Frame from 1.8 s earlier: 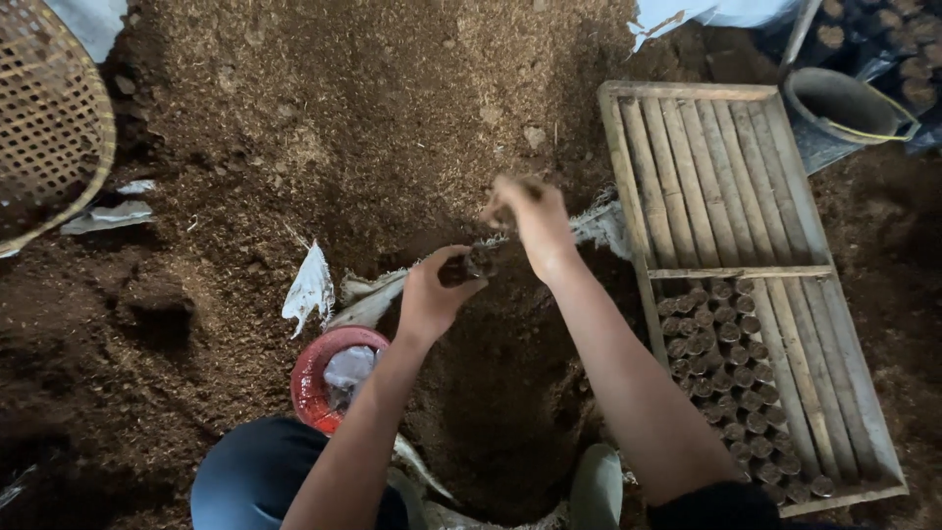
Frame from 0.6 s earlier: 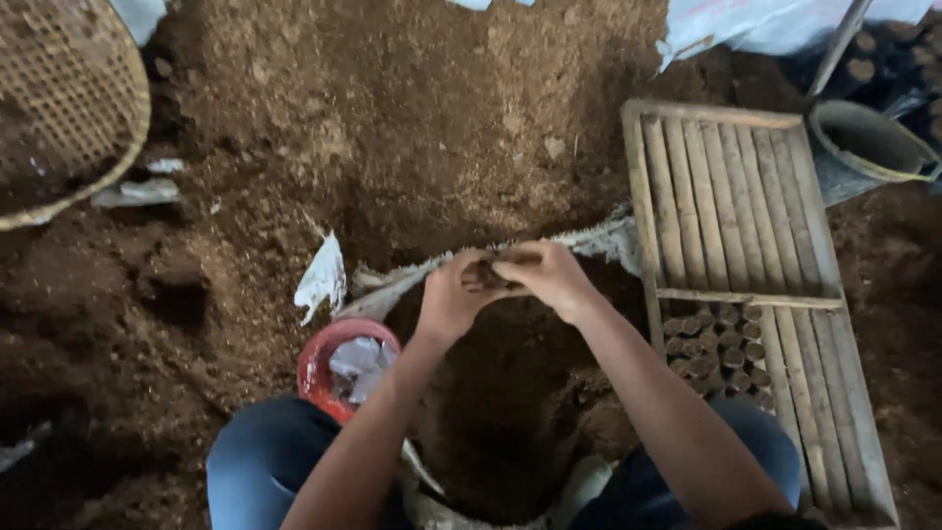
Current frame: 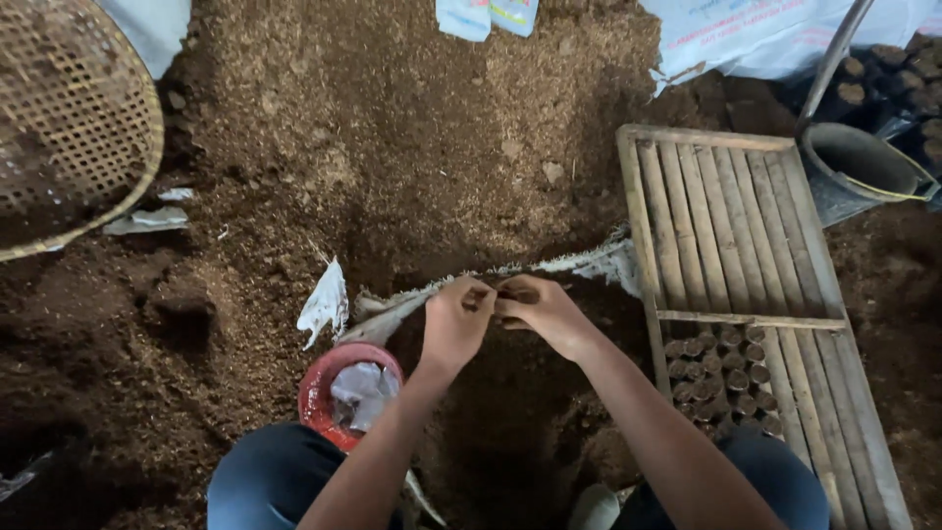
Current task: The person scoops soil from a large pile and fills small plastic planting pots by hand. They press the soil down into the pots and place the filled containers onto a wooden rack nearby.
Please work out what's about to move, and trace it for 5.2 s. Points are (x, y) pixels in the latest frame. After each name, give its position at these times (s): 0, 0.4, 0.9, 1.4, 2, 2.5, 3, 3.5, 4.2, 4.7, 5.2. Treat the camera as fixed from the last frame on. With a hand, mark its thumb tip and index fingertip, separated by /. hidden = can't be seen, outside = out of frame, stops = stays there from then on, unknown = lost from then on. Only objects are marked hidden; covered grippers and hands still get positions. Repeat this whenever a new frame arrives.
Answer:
right hand: (482, 303)/(490, 288) (487, 290)/(493, 280) (491, 284)/(493, 268) (493, 286)/(489, 269) (492, 283)/(486, 268) (492, 283)/(483, 271) (492, 284)/(484, 271) (489, 289)/(484, 276) (493, 283)/(485, 276) (489, 283)/(492, 264) (490, 283)/(489, 262)

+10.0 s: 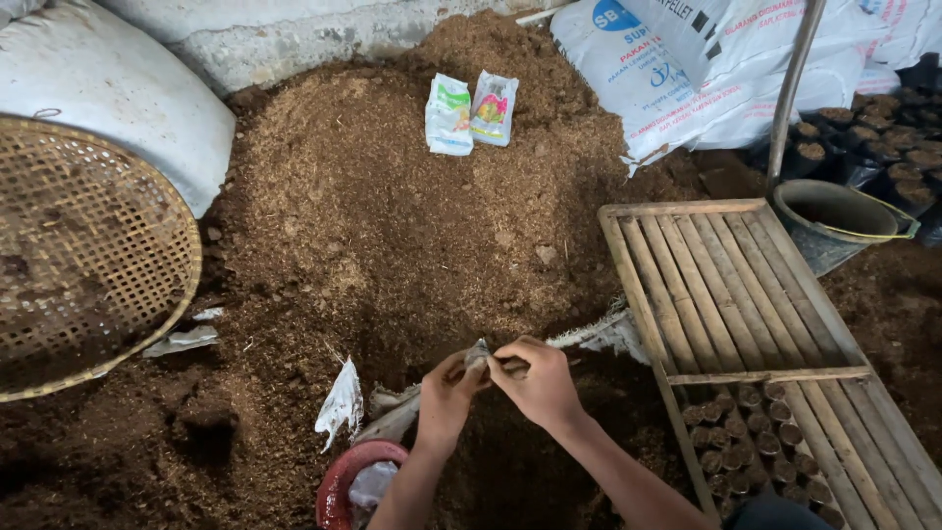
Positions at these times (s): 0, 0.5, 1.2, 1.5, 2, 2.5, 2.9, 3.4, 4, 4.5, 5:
left hand: (482, 362)/(484, 350) (479, 359)/(481, 349) (474, 359)/(472, 348) (474, 363)/(458, 352) (473, 357)/(464, 343) (476, 359)/(471, 341) (477, 362)/(467, 340) (478, 357)/(474, 341) (471, 354)/(471, 341) (492, 366)/(478, 331) (499, 381)/(487, 348)
right hand: (488, 361)/(493, 358) (488, 363)/(487, 355) (482, 370)/(487, 362) (483, 364)/(481, 355) (483, 365)/(487, 359) (485, 364)/(485, 356) (475, 368)/(477, 350) (487, 364)/(489, 359) (485, 364)/(487, 360) (493, 358)/(492, 350) (493, 352)/(497, 332)

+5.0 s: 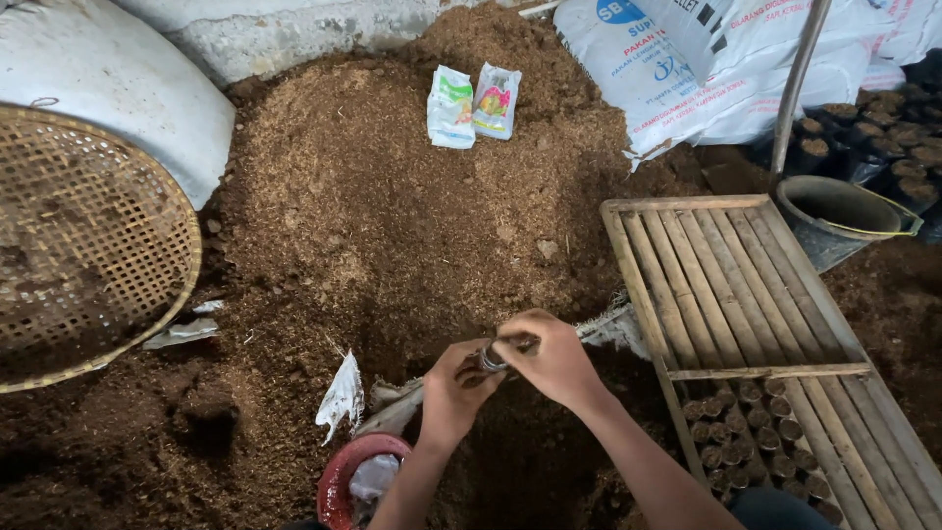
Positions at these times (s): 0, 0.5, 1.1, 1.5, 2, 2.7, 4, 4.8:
small clear plastic planting pot: (490, 358) (485, 361) (490, 355) (493, 361) (489, 357) (491, 352) (524, 372) (520, 368)
left hand: (501, 377)/(489, 344) (495, 376)/(480, 348) (501, 374)/(485, 346) (503, 377)/(483, 351) (506, 368)/(485, 343) (498, 369)/(483, 342) (533, 393)/(517, 360) (529, 389)/(513, 357)
right hand: (496, 348)/(499, 328) (488, 363)/(492, 361) (515, 333)/(521, 333) (504, 329)/(512, 330) (493, 417)/(490, 417) (487, 414)/(492, 425) (544, 260)/(539, 292) (549, 261)/(555, 299)

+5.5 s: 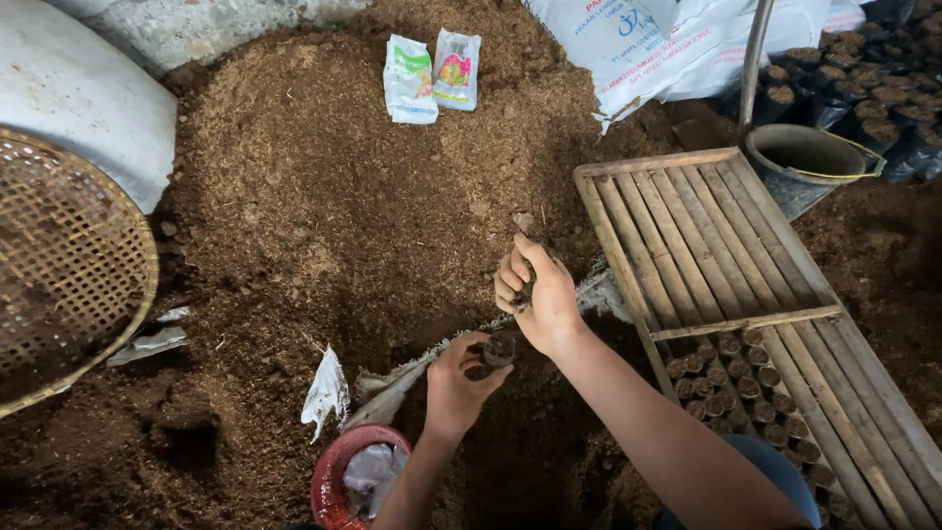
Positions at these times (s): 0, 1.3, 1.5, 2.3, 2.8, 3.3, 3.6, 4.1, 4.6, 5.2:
small clear plastic planting pot: (497, 349) (495, 349) (495, 350) (490, 348) (483, 350) (484, 352) (482, 356) (480, 347) stops
left hand: (508, 368)/(489, 341) (506, 367)/(486, 339) (506, 367)/(486, 339) (503, 364)/(481, 337) (496, 365)/(475, 335) (497, 364)/(475, 336) (496, 366)/(472, 339) (491, 361)/(470, 338) stops
right hand: (517, 239)/(528, 278) (521, 237)/(523, 277) (520, 233)/(514, 274) (519, 243)/(527, 278) (493, 283)/(495, 305) (474, 335)/(486, 331) (477, 344)/(481, 336) (469, 330)/(475, 329) (469, 343)/(478, 331) (466, 340)/(471, 328)

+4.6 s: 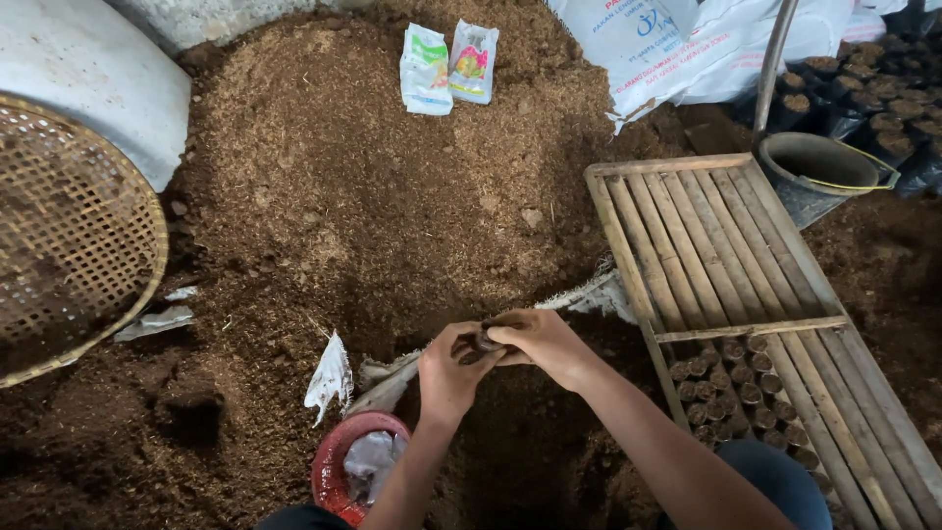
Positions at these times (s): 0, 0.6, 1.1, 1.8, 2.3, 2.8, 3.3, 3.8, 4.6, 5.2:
left hand: (498, 348)/(479, 328) (496, 346)/(475, 327) (473, 335)/(473, 331) (467, 331)/(475, 326) stops
right hand: (480, 330)/(487, 320) (476, 328)/(480, 317) (484, 335)/(485, 319) (480, 324)/(486, 308) (479, 328)/(479, 309) (474, 328)/(476, 306) (480, 324)/(472, 310) (485, 316)/(473, 301) (472, 325)/(471, 307) (471, 328)/(470, 310)

